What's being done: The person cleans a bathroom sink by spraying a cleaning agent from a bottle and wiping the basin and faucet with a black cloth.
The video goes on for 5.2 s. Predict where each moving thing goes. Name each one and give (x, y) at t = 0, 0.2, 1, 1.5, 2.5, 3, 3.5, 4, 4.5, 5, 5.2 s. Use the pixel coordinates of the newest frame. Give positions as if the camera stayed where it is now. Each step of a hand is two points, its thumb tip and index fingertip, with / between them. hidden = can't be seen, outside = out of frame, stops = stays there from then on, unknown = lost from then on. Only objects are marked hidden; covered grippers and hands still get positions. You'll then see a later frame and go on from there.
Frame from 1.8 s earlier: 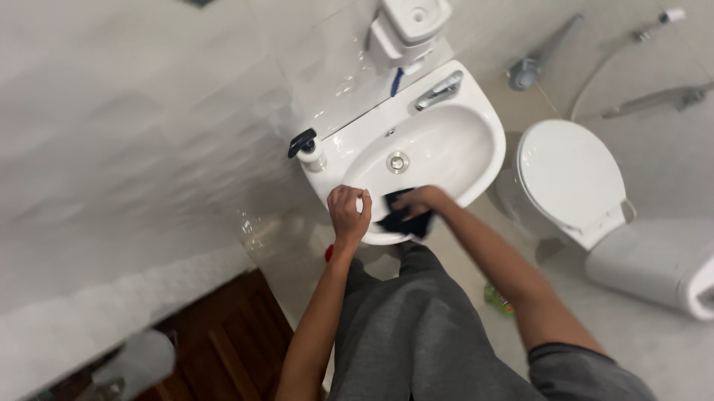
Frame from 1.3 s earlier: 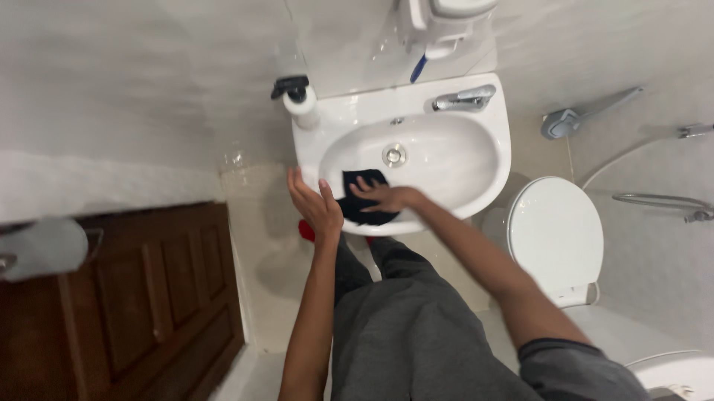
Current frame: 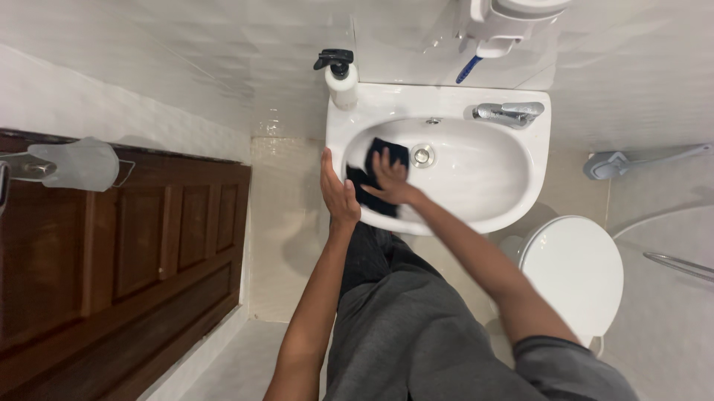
black cloth: (378, 177) (370, 145) (437, 115) (430, 111) (404, 117) (383, 119) (384, 177) (413, 176) (422, 173) (432, 174) (387, 171)
right hand: (365, 190)/(375, 156) (359, 135)/(382, 134) (453, 113)/(427, 103) (445, 105)/(421, 108) (426, 102)/(409, 103) (388, 106)/(399, 117) (368, 191)/(387, 154) (398, 190)/(400, 153) (408, 196)/(405, 161) (428, 198)/(414, 160) (369, 181)/(378, 147)

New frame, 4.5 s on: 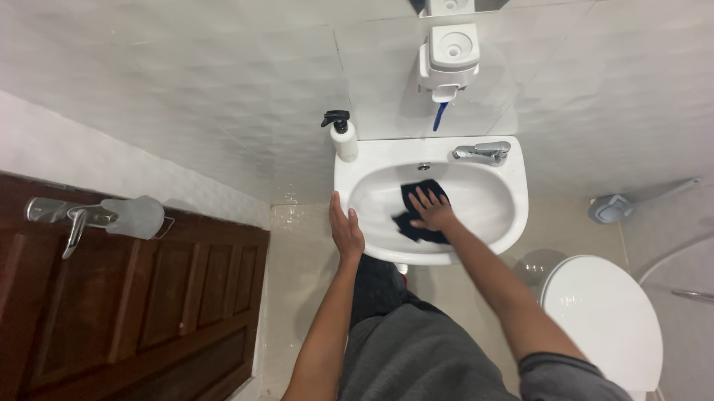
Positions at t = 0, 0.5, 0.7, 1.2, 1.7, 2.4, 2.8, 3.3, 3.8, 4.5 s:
black cloth: (423, 212) (432, 212) (390, 211) (422, 212) (377, 170) (415, 223) (395, 234) (396, 236) (378, 207) (361, 202)
right hand: (411, 233)/(407, 202) (430, 235)/(414, 201) (374, 220)/(381, 191) (402, 222)/(414, 191) (400, 162)/(395, 168) (399, 244)/(404, 210) (397, 248)/(378, 226) (399, 252)/(378, 235) (354, 204)/(380, 185) (355, 192)/(368, 184)

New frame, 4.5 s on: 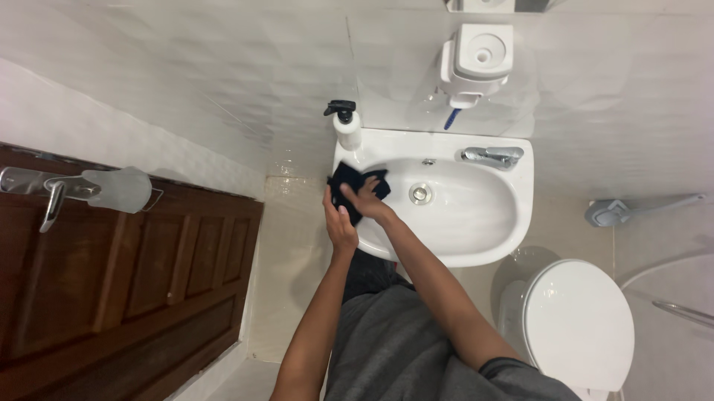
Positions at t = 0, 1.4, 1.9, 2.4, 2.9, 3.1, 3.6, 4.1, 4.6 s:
black cloth: (357, 189) (360, 182) (370, 193) (406, 198) (412, 221) (378, 208) (391, 199) (415, 232) (385, 207)
right hand: (352, 179)/(366, 171) (362, 158)/(377, 167) (364, 182)/(381, 169) (382, 216)/(393, 181) (402, 246)/(393, 217) (356, 221)/(362, 193) (376, 218)/(379, 185) (406, 249)/(395, 227) (361, 227)/(369, 195)

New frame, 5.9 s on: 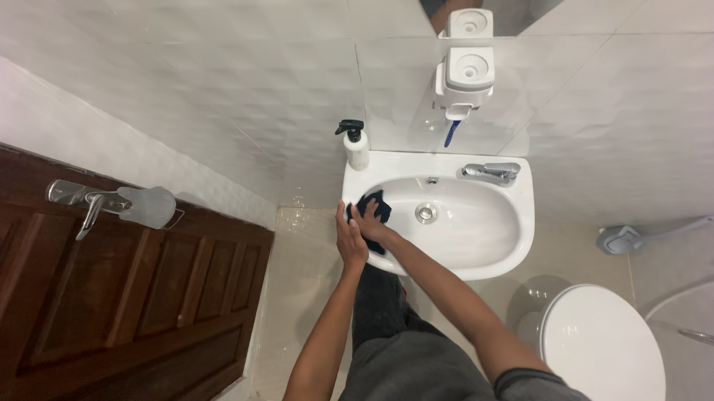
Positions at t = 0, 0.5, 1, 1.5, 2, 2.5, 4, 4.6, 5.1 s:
black cloth: (370, 217) (417, 182) (428, 237) (380, 237) (376, 224) (394, 217) (415, 224) (470, 175) (446, 211)
left hand: (352, 218)/(341, 201) (351, 216)/(341, 200) (358, 216)/(341, 199) (352, 215)/(341, 198) (352, 217)/(344, 199) (371, 220)/(350, 198) (407, 195)/(405, 173) (411, 189)/(414, 168) (417, 180)/(424, 160)
right hand: (347, 210)/(369, 199) (434, 165)/(426, 176) (414, 256)/(416, 228) (368, 245)/(367, 222) (361, 237)/(369, 212) (376, 233)/(384, 205) (412, 207)/(413, 207) (446, 180)/(463, 165) (457, 205)/(465, 204)

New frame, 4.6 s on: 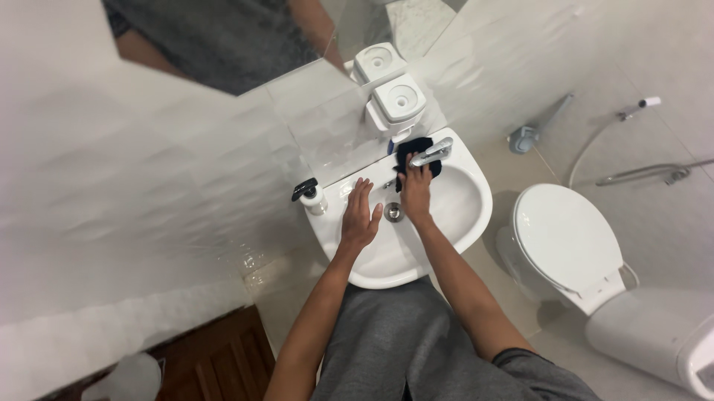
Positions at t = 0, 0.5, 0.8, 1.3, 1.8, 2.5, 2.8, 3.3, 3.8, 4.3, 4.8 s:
black cloth: (416, 162) (413, 201) (387, 172) (386, 218) (391, 244) (439, 202) (449, 164) (432, 167) (420, 176) (431, 180) (415, 183)
left hand: (380, 205)/(371, 185) (381, 195)/(375, 173) (384, 192)/(378, 172) (399, 196)/(388, 172) (410, 201)/(400, 180) (408, 187)/(397, 170) (421, 178)/(407, 161) (407, 174)/(402, 162) (394, 173)/(400, 164) (393, 172)/(393, 160) (389, 171)/(386, 163)
right hand: (399, 176)/(406, 156) (419, 191)/(423, 185) (378, 200)/(377, 179) (369, 221)/(370, 207) (376, 245)/(377, 224) (437, 221)/(429, 211) (451, 170)/(455, 158) (427, 179)/(429, 159) (412, 190)/(412, 166) (425, 182)/(425, 161) (410, 191)/(409, 168)

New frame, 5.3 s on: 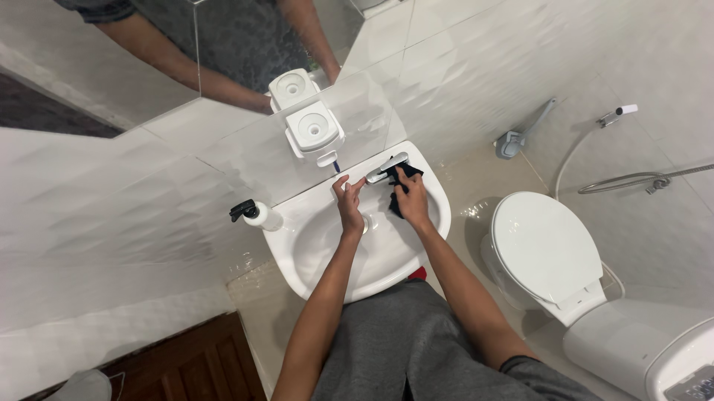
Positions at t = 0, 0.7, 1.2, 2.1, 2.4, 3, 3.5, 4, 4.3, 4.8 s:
black cloth: (404, 186) (381, 194) (387, 189) (391, 174) (415, 166) (408, 181) (398, 185) (400, 191) (395, 177) (391, 172)
left hand: (346, 185)/(352, 175) (344, 184)/(346, 178) (345, 184)/(351, 175) (348, 181)/(352, 174) (352, 183)/(355, 176) stops
right hand: (396, 187)/(398, 168) (375, 192)/(380, 172) (386, 197)/(381, 171) (384, 189)/(380, 160) (403, 177)/(406, 148) (396, 182)/(407, 158) (388, 184)/(391, 162) (399, 190)/(403, 170) (399, 164)/(401, 148) (387, 187)/(376, 163)

